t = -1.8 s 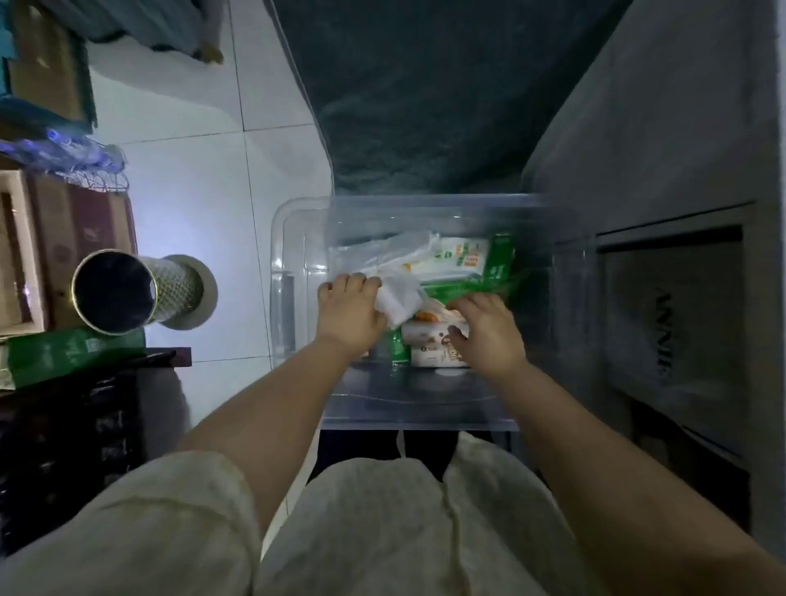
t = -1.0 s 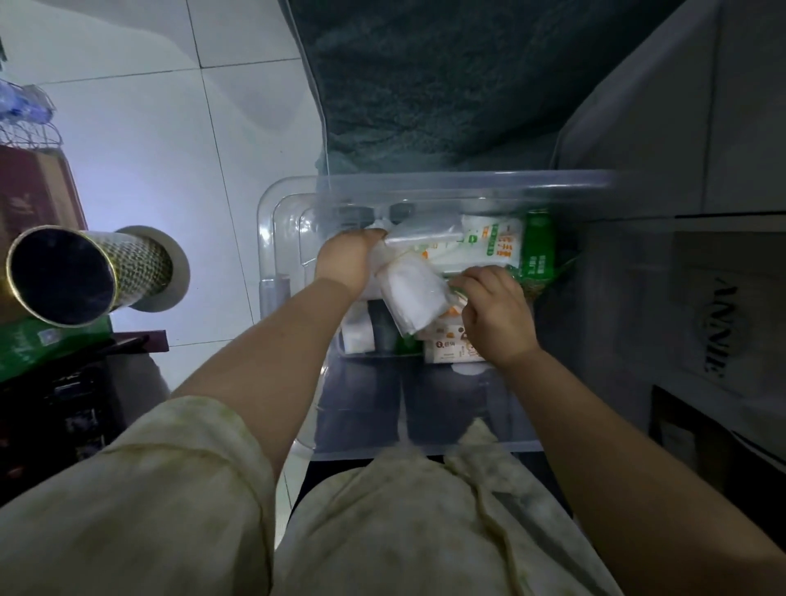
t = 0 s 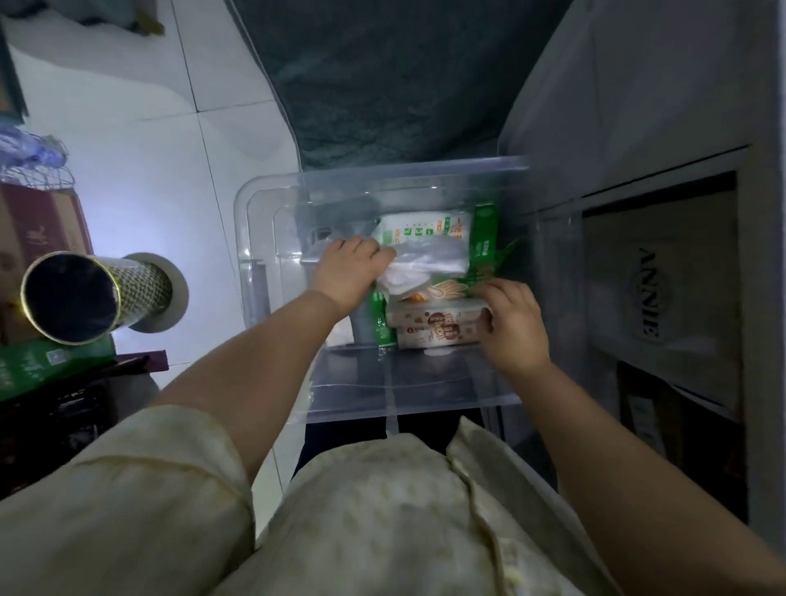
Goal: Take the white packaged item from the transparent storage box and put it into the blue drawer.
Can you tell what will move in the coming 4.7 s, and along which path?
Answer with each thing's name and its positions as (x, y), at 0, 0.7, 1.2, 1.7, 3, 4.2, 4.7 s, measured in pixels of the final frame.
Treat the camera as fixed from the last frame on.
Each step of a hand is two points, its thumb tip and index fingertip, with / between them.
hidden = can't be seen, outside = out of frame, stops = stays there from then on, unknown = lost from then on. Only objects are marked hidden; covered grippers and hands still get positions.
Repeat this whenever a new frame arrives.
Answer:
white bag bundle in clear wrapping: (403, 264) (536, 331) outside outside outside outside outside
left hand: (364, 278)/(386, 248) (459, 335)/(505, 311) outside outside outside outside outside
right hand: (490, 317)/(477, 293) (574, 412)/(575, 379) outside outside outside outside outside

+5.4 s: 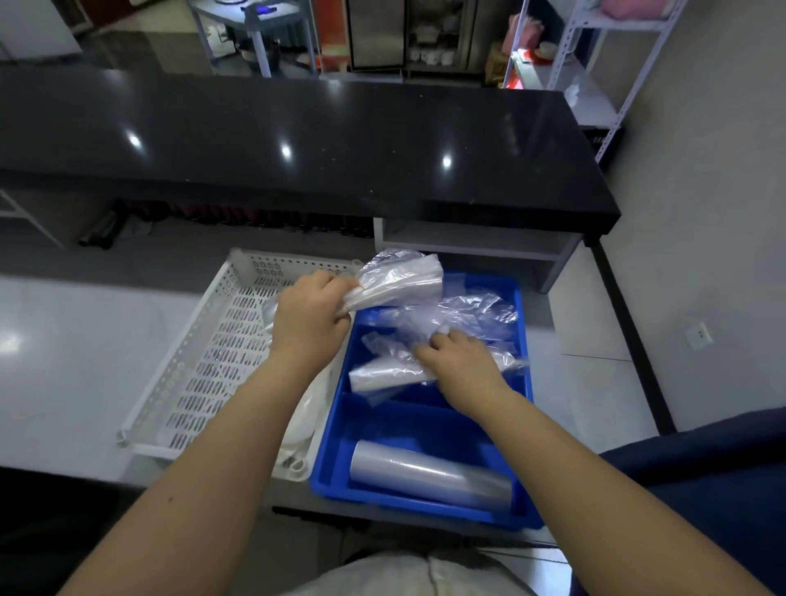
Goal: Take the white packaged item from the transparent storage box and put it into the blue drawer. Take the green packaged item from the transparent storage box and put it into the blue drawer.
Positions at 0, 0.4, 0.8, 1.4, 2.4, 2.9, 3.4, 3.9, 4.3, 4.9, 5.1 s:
white bag bundle in clear wrapping: (383, 283) (448, 299) (461, 372) (394, 397) stops
white bag bundle in clear wrapping: (420, 366) (524, 351) (572, 347) (440, 345) (427, 359) stops
left hand: (337, 313)/(351, 284) (408, 311)/(430, 288) (424, 378)/(452, 361) (362, 348)/(367, 311) (334, 354)/(336, 324) outside outside outside outside outside outside
right hand: (451, 372)/(421, 349) (542, 366)/(532, 336) (588, 373)/(583, 345) (462, 359)/(450, 337) (365, 350)/(354, 334) outside outside outside outside outside outside

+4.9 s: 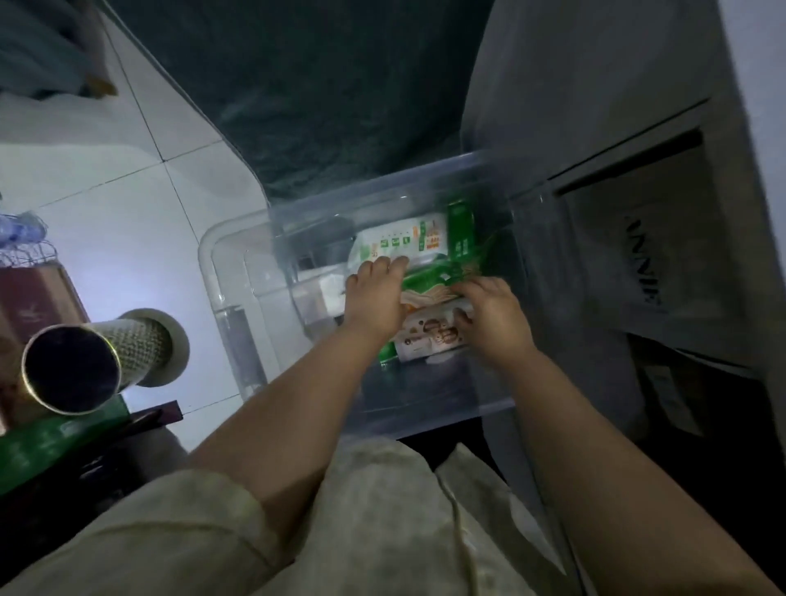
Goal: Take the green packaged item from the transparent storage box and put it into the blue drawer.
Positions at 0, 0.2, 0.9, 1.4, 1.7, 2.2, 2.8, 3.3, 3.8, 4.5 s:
green and white glove packets: (415, 254) (415, 256) (410, 250) (448, 309) (522, 432) outside outside outside outside outside
left hand: (407, 308)/(402, 257) (409, 294)/(406, 251) (406, 286)/(402, 240) (424, 356)/(433, 300) (495, 482)/(536, 442) outside unknown
right hand: (459, 316)/(456, 289) (465, 300)/(454, 276) (529, 291)/(515, 264) (553, 409)/(554, 379) (583, 589)/(598, 549) outside outside outside outside outside

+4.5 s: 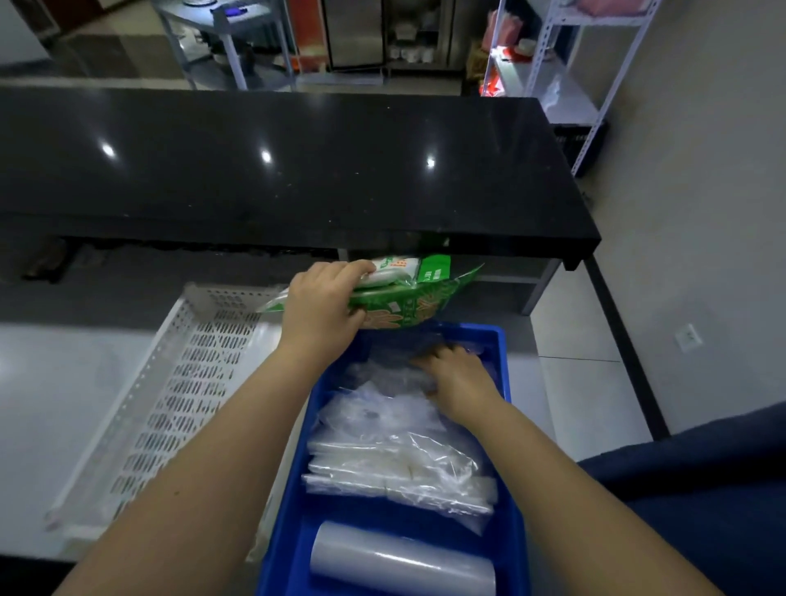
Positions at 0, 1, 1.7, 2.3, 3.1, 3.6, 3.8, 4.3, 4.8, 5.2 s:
green and white glove packets: (383, 295) (360, 304) (437, 336) (434, 358) (427, 342) (398, 320) stops
loose clear plastic bags: (405, 371) (398, 376) (484, 417) (485, 424) (475, 417) (418, 362) (399, 374) (404, 388) (406, 391) (407, 380)
left hand: (354, 311)/(365, 269) (323, 316)/(333, 274) (410, 351)/(432, 317) (410, 369)/(440, 338) (384, 351)/(419, 309) (370, 326)/(374, 306) (380, 384)/(400, 351) (372, 386)/(381, 374) (388, 396)/(396, 395) (393, 377)/(400, 370)
right hand: (425, 389)/(411, 356) (416, 366)/(405, 356) (510, 399)/(495, 375) (517, 419)/(503, 397) (508, 423)/(493, 402) (442, 363)/(432, 350) (406, 377)/(401, 361) (436, 377)/(428, 370) (426, 393)/(418, 389) (428, 377)/(416, 371)

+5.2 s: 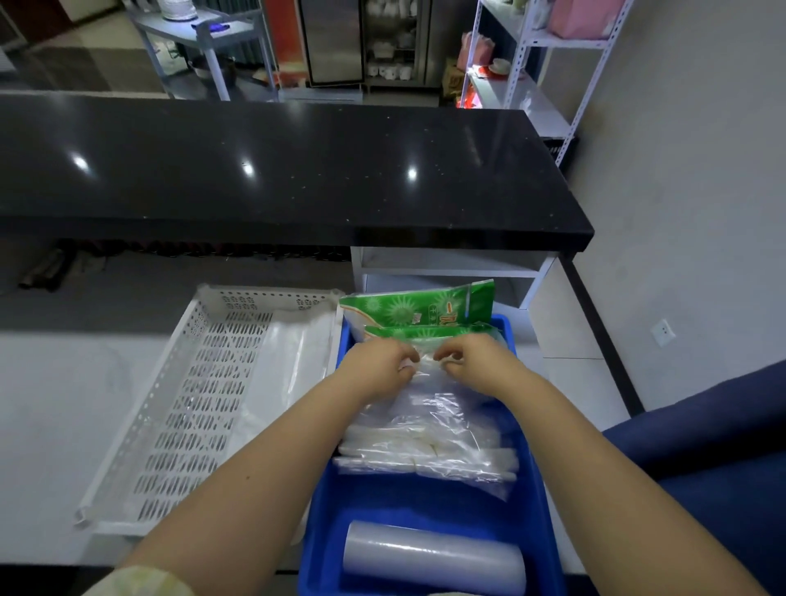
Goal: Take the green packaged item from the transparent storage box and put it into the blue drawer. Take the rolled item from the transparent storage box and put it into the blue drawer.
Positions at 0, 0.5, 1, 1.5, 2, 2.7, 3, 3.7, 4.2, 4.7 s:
loose clear plastic bags: (426, 367) (417, 349) stops
left hand: (413, 365)/(417, 359) (317, 313)/(320, 292) outside outside outside outside outside outside outside outside
right hand: (445, 364)/(433, 359) (368, 316)/(354, 308) (52, 450)/(21, 443) outside outside outside outside outside outside outside

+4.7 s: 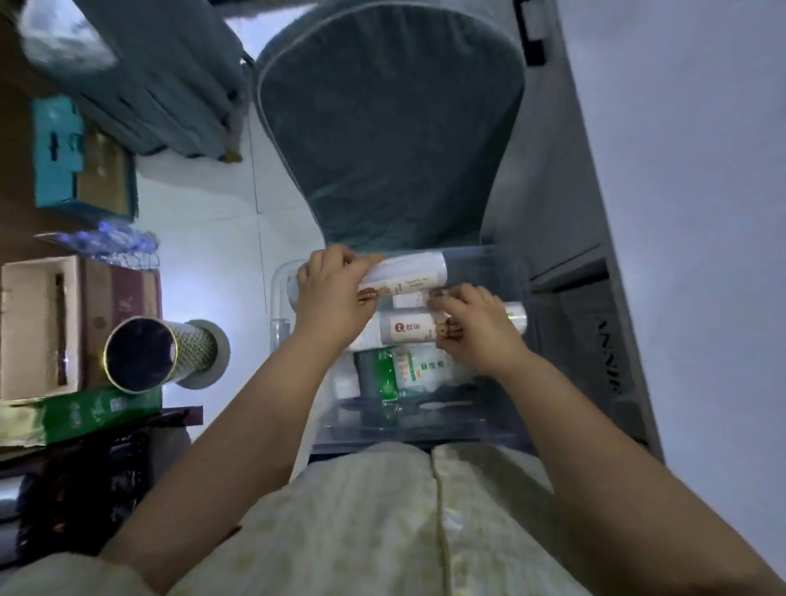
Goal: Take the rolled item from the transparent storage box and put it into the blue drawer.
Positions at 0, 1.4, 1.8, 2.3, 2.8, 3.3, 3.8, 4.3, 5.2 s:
white roll with brown label: (371, 279) outside outside hidden hidden outside outside hidden outside
white roll with brown label: (450, 323) outside hidden hidden hidden hidden hidden hidden hidden
left hand: (373, 295)/(376, 254) outside outside unknown
right hand: (440, 344)/(432, 306) outside outside unknown

